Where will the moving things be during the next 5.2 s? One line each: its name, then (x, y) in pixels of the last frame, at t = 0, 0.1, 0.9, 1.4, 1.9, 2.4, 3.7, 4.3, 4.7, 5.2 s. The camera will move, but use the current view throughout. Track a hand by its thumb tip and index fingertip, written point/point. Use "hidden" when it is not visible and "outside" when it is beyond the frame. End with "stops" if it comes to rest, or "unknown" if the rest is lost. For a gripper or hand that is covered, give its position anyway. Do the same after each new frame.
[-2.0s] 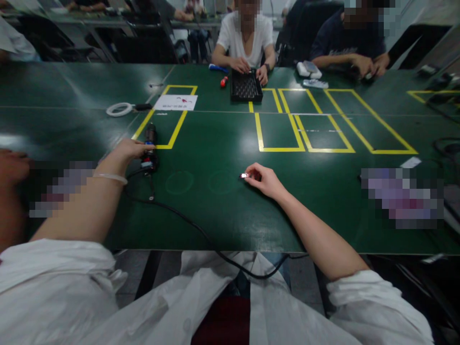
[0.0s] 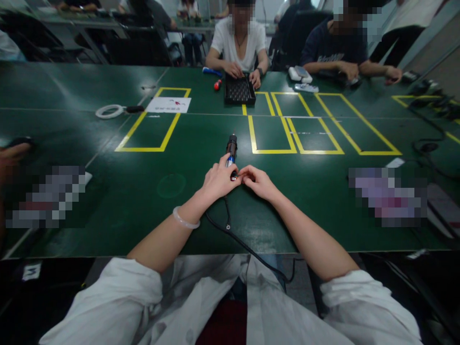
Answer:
black corded electric screwdriver: (231, 161) (229, 160) (131, 142) (124, 144) stops
left hand: (241, 180)/(237, 174) (237, 180)/(235, 174) (145, 155)/(144, 151) (136, 156)/(124, 150) (128, 156)/(119, 156) (220, 157)/(221, 155) (241, 178)/(239, 177) (241, 183)/(238, 176) stops

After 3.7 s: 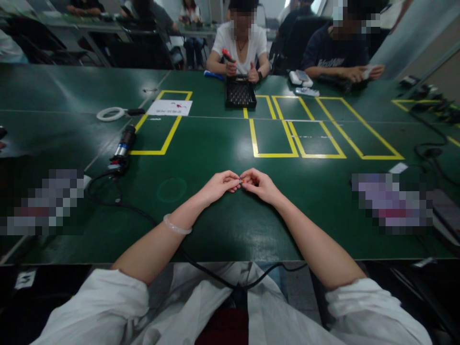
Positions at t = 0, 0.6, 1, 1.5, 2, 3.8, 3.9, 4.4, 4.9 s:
black corded electric screwdriver: (124, 149) (124, 149) (124, 149) (124, 149) (124, 149) hidden (170, 154) (237, 165) (238, 165)

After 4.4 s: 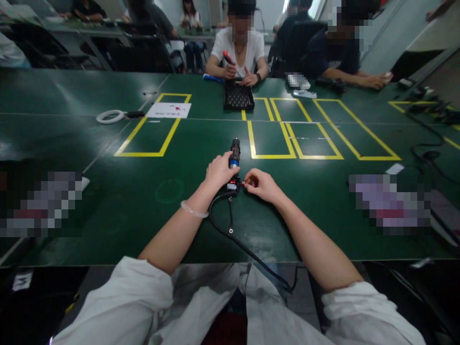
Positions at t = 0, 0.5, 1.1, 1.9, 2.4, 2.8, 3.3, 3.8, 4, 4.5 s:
black corded electric screwdriver: (234, 166) (234, 167) (234, 167) (219, 164) (171, 153) (138, 146) stops
left hand: (238, 168)/(233, 153) (235, 171)/(238, 164) (244, 183)/(240, 170) (220, 183)/(222, 170) unknown

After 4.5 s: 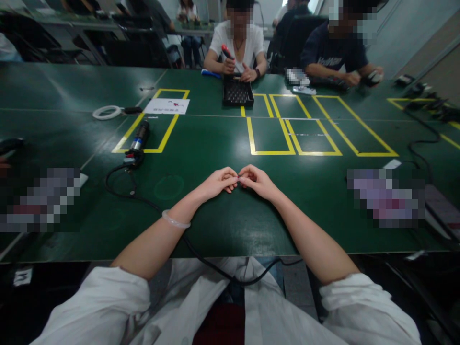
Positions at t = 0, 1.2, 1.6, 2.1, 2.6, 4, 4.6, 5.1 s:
small dark metallic part: (238, 178) (239, 178) (238, 179) (239, 178) (238, 178) (239, 178) (242, 173) (247, 167)
right hand: (239, 180)/(240, 177) (241, 181)/(240, 176) (241, 182)/(240, 178) (241, 182)/(240, 177) (241, 182)/(240, 177) (240, 182)/(242, 176) (243, 177)/(246, 171) (250, 169)/(251, 167)

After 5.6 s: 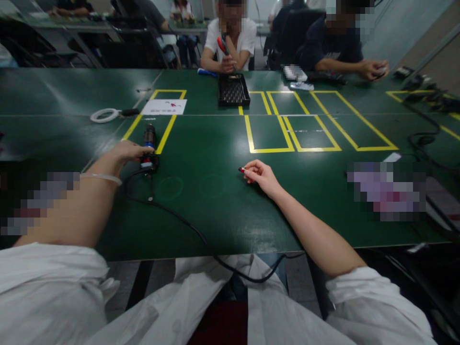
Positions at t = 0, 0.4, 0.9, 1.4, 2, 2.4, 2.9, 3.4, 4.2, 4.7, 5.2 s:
black corded electric screwdriver: (149, 149) (216, 160) (234, 165) (234, 165) (233, 165) (233, 163) (176, 154) (127, 146) stops
small dark metallic part: (241, 170) (240, 176) (242, 183) (239, 184) hidden hidden hidden hidden hidden hidden (241, 178)
left hand: (158, 150)/(148, 155) (220, 165)/(212, 153) (237, 167)/(236, 155) (239, 173)/(242, 168) (244, 188)/(241, 176) (240, 187)/(238, 178) (184, 173)/(183, 162) (142, 160)/(137, 149) (150, 154)/(143, 154) (242, 180)/(247, 176) (243, 184)/(243, 177)
right hand: (244, 172)/(246, 170) (243, 177)/(245, 174) (244, 185)/(246, 182) (240, 187)/(241, 183) (244, 179)/(242, 183) (244, 180)/(242, 182) (245, 181)/(242, 182) (244, 182)/(242, 183) (243, 182)/(241, 183) (245, 177)/(246, 178) (244, 182)/(245, 180)

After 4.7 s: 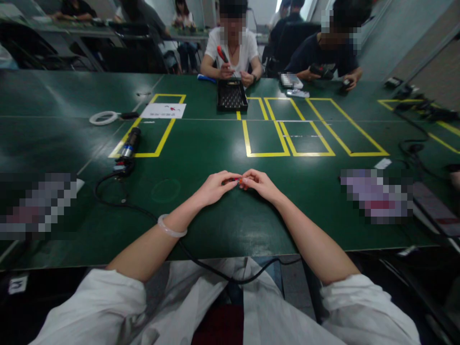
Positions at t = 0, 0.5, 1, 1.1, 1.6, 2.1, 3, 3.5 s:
left hand: (238, 183)/(244, 179) (239, 187)/(239, 180) (238, 186)/(235, 182) (237, 186)/(235, 181) (237, 187)/(234, 181) (237, 186)/(236, 189) stops

